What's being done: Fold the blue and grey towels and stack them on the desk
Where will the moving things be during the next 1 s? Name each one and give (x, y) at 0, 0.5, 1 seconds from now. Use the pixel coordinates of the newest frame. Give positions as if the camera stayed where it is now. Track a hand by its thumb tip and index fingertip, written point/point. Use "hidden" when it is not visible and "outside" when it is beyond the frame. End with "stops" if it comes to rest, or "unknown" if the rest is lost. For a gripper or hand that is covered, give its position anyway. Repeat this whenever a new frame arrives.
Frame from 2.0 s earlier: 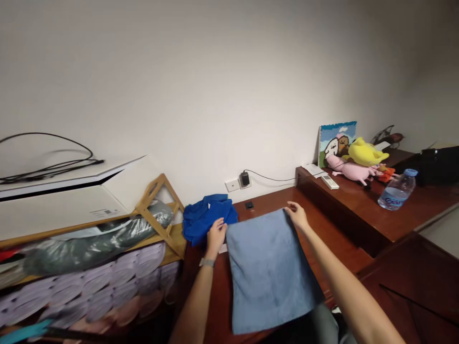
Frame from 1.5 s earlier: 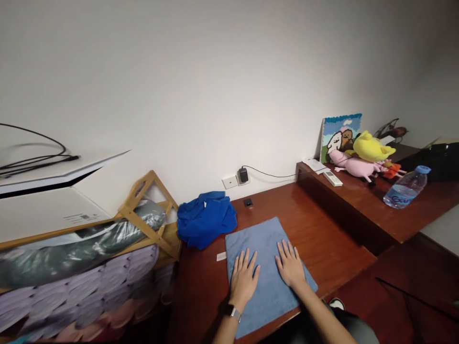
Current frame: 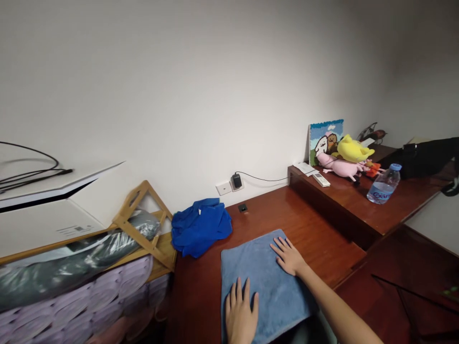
left hand: (252, 294)/(248, 278) (273, 248)/(271, 238) (230, 263)/(227, 252)
right hand: (277, 257)/(271, 243) (275, 244)/(274, 234) (272, 241)/(271, 230)

